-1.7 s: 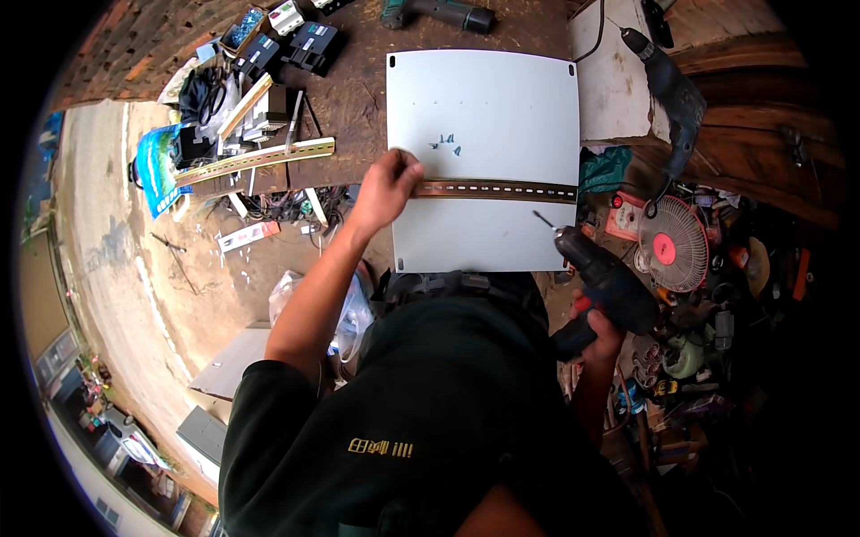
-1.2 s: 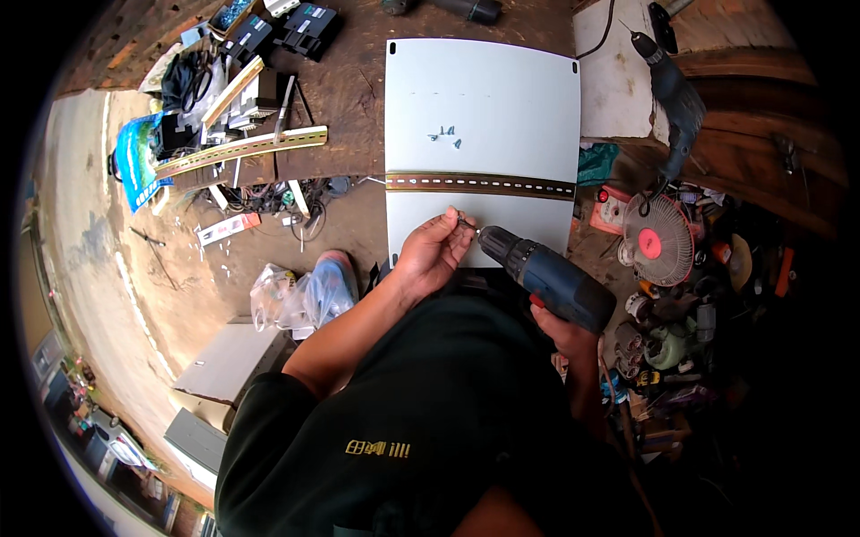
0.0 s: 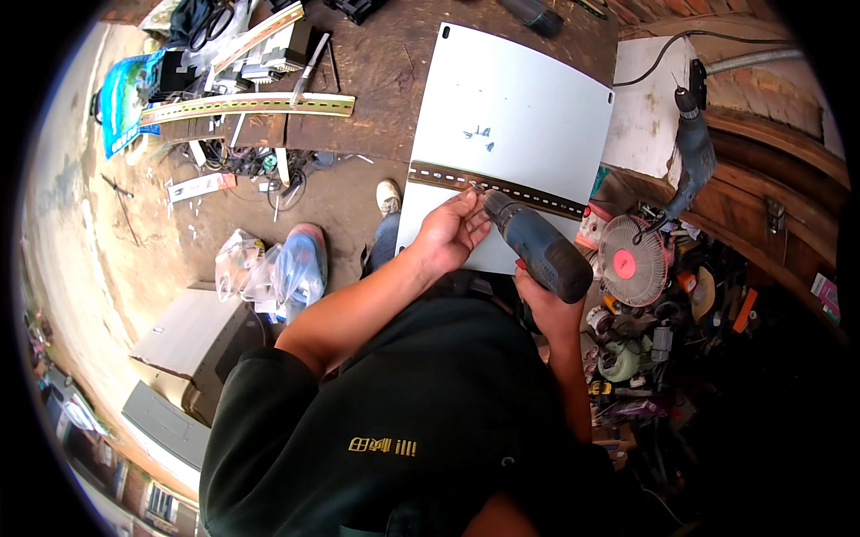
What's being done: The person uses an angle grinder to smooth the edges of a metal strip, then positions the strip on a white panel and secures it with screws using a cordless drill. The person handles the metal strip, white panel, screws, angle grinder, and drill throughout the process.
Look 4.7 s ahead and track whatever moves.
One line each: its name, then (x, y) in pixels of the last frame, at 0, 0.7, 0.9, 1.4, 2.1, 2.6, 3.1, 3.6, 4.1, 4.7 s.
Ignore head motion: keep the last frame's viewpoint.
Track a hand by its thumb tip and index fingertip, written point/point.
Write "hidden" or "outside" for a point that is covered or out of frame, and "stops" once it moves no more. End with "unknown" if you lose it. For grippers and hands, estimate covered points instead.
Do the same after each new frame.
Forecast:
dark blue cordless drill with red trigger: (540, 248) (541, 210) (536, 207) (534, 209) (533, 203) (541, 195) (625, 279) (608, 313) (583, 304) (578, 282)
small metal screw: hidden hidden hidden hidden hidden hidden hidden hidden (517, 223) (515, 205)
left hand: (471, 193)/(480, 191) (436, 214)/(437, 211) (443, 218)/(445, 214) (445, 219)/(446, 216) (444, 218)/(448, 216) (439, 215)/(442, 216) (462, 151)/(451, 140) (483, 163)/(486, 163) (508, 214)/(513, 222) (506, 197)/(511, 207)
right hand: (519, 270)/(527, 257) (535, 241)/(532, 223) (537, 238)/(536, 216) (531, 245)/(546, 209) (533, 236)/(544, 206) (540, 226)/(540, 204) (607, 301)/(623, 272) (584, 329)/(597, 308) (558, 324)/(567, 309) (554, 302)/(564, 289)

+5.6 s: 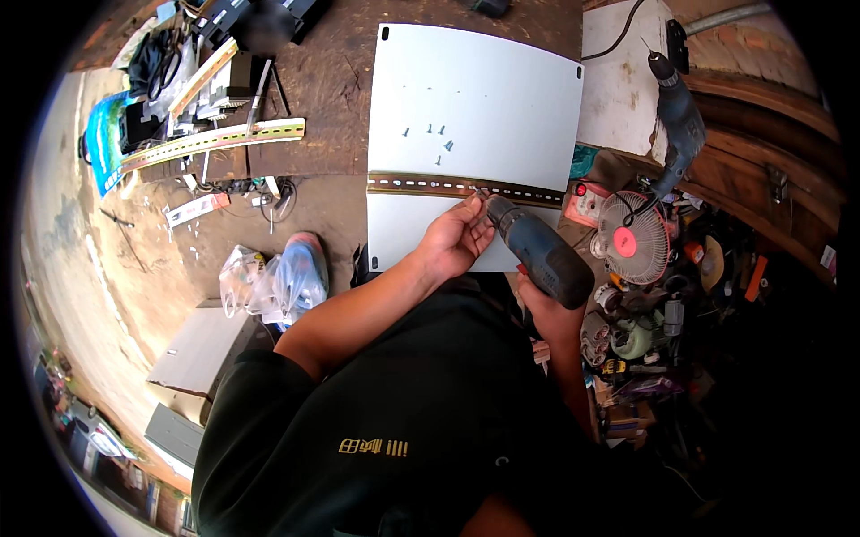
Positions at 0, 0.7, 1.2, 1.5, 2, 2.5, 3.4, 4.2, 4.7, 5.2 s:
dark blue cordless drill with red trigger: (540, 252) (543, 228) (539, 219) (541, 217) (538, 223) (524, 235) (507, 243) (525, 225) (551, 230) (623, 276)
left hand: (476, 199)/(483, 195) (383, 215)/(391, 219) (395, 211)/(407, 224) (395, 211)/(406, 225) (396, 212)/(408, 227) (398, 212)/(409, 228) (401, 214)/(409, 232) (397, 211)/(406, 225) (391, 205)/(399, 218) (407, 174)/(394, 170)
right hand: (520, 275)/(529, 261) (534, 256)/(537, 235) (535, 247)/(539, 222) (537, 246)/(539, 221) (531, 255)/(544, 221) (527, 268)/(537, 223) (511, 270)/(528, 234) (526, 261)/(536, 217) (567, 262)/(576, 225) (603, 302)/(623, 264)

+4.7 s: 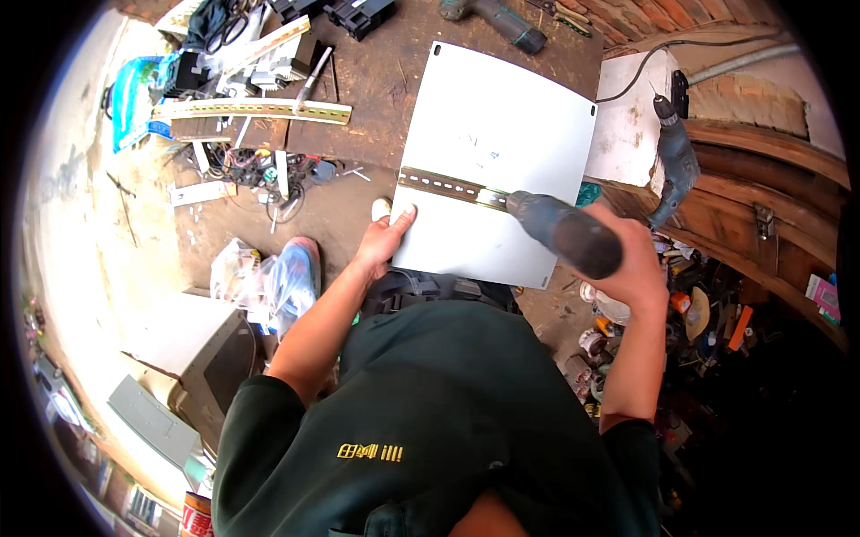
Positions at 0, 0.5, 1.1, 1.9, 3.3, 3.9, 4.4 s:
dark blue cordless drill with red trigger: (564, 232) (621, 290) (608, 311) (607, 311) (573, 310) (581, 305) (573, 274)
small metal screw: hidden hidden hidden hidden (496, 236) (518, 240) (521, 214)
left hand: (411, 207)/(413, 224) (435, 176)/(423, 171) (463, 177)/(466, 168) (449, 176)/(458, 165) (486, 233)/(495, 228) (517, 232)/(519, 228) (514, 212)/(524, 215)
right hand: (577, 262)/(586, 229) (602, 313)/(621, 280) (587, 331)/(597, 305) (587, 331)/(596, 303) (554, 335)/(563, 310) (562, 326)/(573, 305) (558, 292)/(561, 279)

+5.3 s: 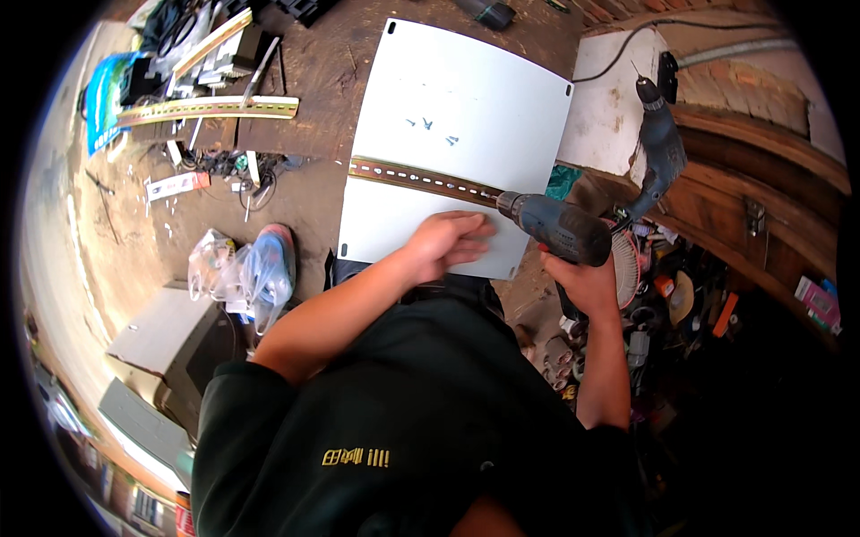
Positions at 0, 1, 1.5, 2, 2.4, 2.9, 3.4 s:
dark blue cordless drill with red trigger: (558, 227) (550, 203) (551, 204) (547, 201) (545, 208) (545, 200) (596, 218)
left hand: (478, 217)/(486, 222) (417, 225)/(433, 239) (417, 226)/(430, 233) (417, 225)/(430, 234) stops
right hand: (548, 257)/(550, 234) (559, 235)/(555, 205) (562, 232)/(558, 204) (557, 229)/(553, 201) (557, 233)/(560, 203) (568, 226)/(560, 191) (594, 250)/(591, 223)

